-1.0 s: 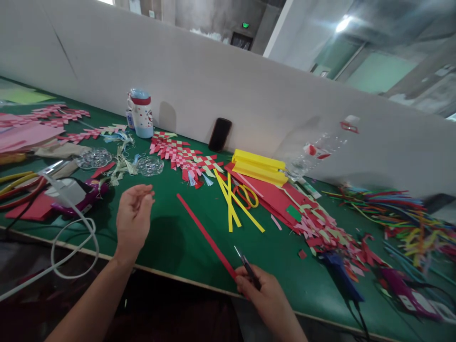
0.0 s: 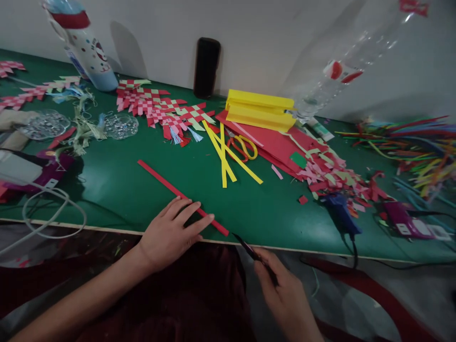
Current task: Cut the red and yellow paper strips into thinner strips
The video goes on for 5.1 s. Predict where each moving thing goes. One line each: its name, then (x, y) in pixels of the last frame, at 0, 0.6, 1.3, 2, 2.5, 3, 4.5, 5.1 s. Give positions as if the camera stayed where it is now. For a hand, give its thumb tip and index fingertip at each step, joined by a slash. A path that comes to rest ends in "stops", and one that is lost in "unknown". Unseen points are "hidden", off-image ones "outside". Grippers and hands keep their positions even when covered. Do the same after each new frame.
red paper strip: (182, 197) (183, 197) (186, 196) (166, 181) stops
pink and black craft knife: (253, 255) (246, 252) (244, 243) (273, 212) (273, 212) (273, 212) (234, 223) (229, 224)
blue hot glue gun: (341, 213) (341, 213) (341, 213) (341, 213) (405, 219) (349, 218) (329, 210) (329, 210)
left hand: (201, 235)/(211, 217) (203, 244)/(213, 220) (207, 258)/(215, 224) (199, 239)/(203, 208) (202, 239)/(205, 207) (207, 243)/(205, 207) (206, 242)/(203, 202) (206, 243)/(204, 202)
right hand: (258, 262)/(250, 250) (254, 260)/(245, 246) (251, 251)/(242, 238) (312, 211)/(315, 199) (402, 222)/(381, 218) (352, 219)/(343, 217) (242, 229)/(234, 222) (243, 231)/(228, 223)

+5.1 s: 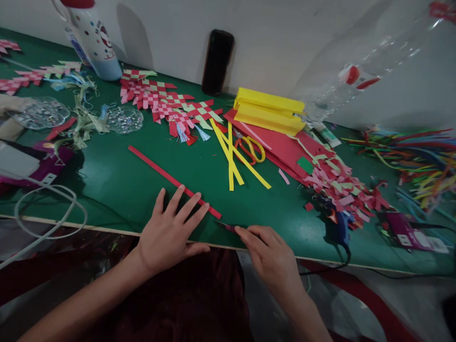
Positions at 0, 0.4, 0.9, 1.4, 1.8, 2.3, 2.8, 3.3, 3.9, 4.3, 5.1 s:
pink and black craft knife: (237, 230) (237, 223) (243, 216) (240, 224) (235, 220) (234, 216) (234, 212) (243, 221) (237, 220) (237, 221) (229, 218)
left hand: (211, 248)/(210, 206) (211, 248)/(212, 211) (211, 248)/(213, 212) (211, 247)/(207, 201) (211, 247)/(209, 204) (211, 247)/(209, 205) (211, 247)/(209, 205) (211, 247)/(207, 201) (211, 246)/(205, 200) (207, 245)/(201, 203) (208, 246)/(201, 202)
right hand: (250, 237)/(234, 228) (247, 231)/(234, 220) (254, 223)/(239, 215) (250, 231)/(236, 223) (244, 226)/(231, 217) (245, 220)/(230, 214) (241, 215)/(229, 210) (252, 225)/(239, 219) (245, 224)/(233, 218) (246, 225)/(234, 218) (237, 221)/(225, 215)

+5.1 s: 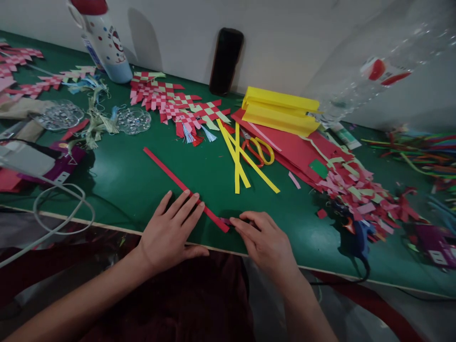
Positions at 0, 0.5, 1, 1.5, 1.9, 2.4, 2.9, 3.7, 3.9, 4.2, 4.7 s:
pink and black craft knife: (234, 222) (233, 219) (230, 217) (229, 218) (230, 219) (227, 217) (225, 217) (221, 217) (221, 214) (223, 220) (228, 220)
left hand: (211, 250)/(205, 204) (210, 251)/(205, 204) (210, 252)/(205, 204) (210, 250)/(204, 202) (211, 249)/(205, 203) (210, 249)/(204, 203) (210, 250)/(206, 207) (203, 250)/(199, 201) (204, 251)/(199, 201) (204, 251)/(199, 201) (200, 252)/(198, 207)
right hand: (242, 226)/(230, 219) (240, 222)/(228, 217) (238, 220)/(225, 215) (237, 222)/(224, 216) (238, 223)/(225, 218) (236, 221)/(223, 214) (234, 220)/(221, 214) (231, 220)/(219, 214) (234, 219)/(221, 213) (239, 224)/(220, 216) (236, 224)/(224, 217)

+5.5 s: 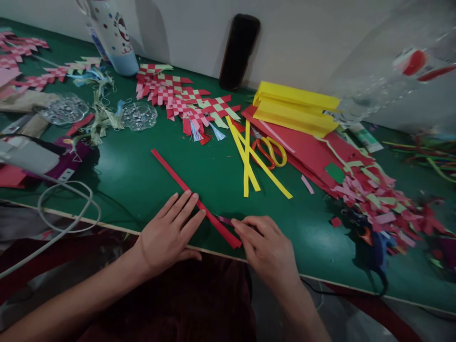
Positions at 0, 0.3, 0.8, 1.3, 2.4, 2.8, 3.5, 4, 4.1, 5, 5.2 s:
red paper strip: (192, 197) (193, 196) (192, 196) (193, 197) (193, 196) (196, 205) (199, 211) (199, 210) (199, 210) (199, 215) (199, 216)
pink and black craft knife: (235, 223) (235, 223) (236, 224) (235, 226) (226, 215) (226, 220) (229, 223) (224, 219) (224, 218) (223, 220) (220, 220)
left hand: (204, 257)/(204, 211) (205, 257)/(203, 208) (205, 255)/(202, 206) (205, 255)/(202, 206) (205, 255)/(202, 206) (205, 253)/(205, 210) (198, 254)/(198, 208) (199, 253)/(199, 207) (199, 253)/(199, 207) (193, 250)/(193, 206) unknown
right hand: (241, 228)/(230, 221) (241, 227)/(230, 221) (242, 228)/(232, 222) (243, 231)/(232, 225) (233, 220)/(222, 214) (234, 224)/(222, 218) (235, 227)/(224, 222) (233, 222)/(221, 217) (232, 219)/(221, 215) (231, 224)/(219, 219) (228, 222)/(217, 218)

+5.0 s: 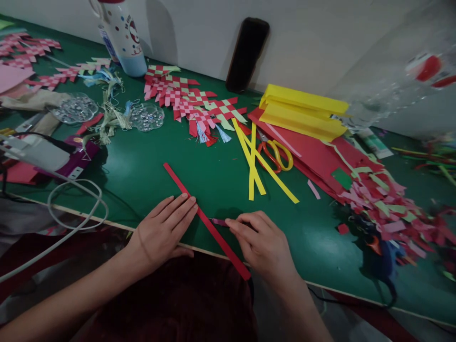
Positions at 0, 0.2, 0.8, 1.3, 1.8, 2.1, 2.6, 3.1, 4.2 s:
red paper strip: (204, 218) (204, 218) (204, 218) (206, 229) (206, 230) (206, 230) (206, 230) (209, 240) (205, 240)
pink and black craft knife: (229, 223) (226, 223) (224, 216) (225, 226) (225, 224) (220, 222) (222, 215) (224, 222) (218, 223)
right hand: (237, 227)/(224, 222) (234, 226)/(222, 221) (230, 219)/(220, 214) (234, 229)/(222, 224) (232, 228)/(220, 222) (228, 225)/(217, 219) (227, 218)/(218, 212) (231, 226)/(221, 220) (226, 227)/(214, 221)

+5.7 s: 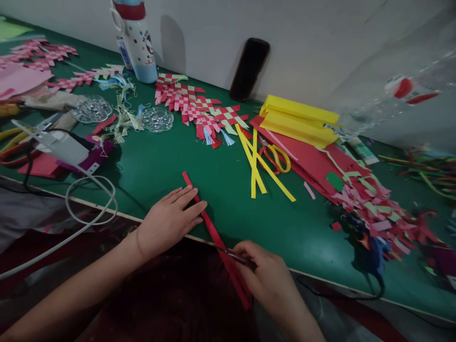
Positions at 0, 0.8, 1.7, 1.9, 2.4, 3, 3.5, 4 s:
red paper strip: (214, 235) (215, 236) (214, 234) (214, 233) (215, 232) (213, 233) (224, 239) (223, 238)
pink and black craft knife: (239, 257) (232, 228) (222, 216) (222, 215) (223, 210) (220, 207) (220, 214) (219, 212)
left hand: (200, 216)/(205, 204) (204, 214)/(203, 205) (191, 206)/(197, 192) stops
right hand: (236, 256)/(231, 258) (235, 232)/(228, 223) (224, 219)/(219, 210) (226, 218)/(220, 209) (225, 213)/(219, 204) (223, 210)/(217, 202) (223, 216)/(217, 210) (223, 215)/(216, 207)

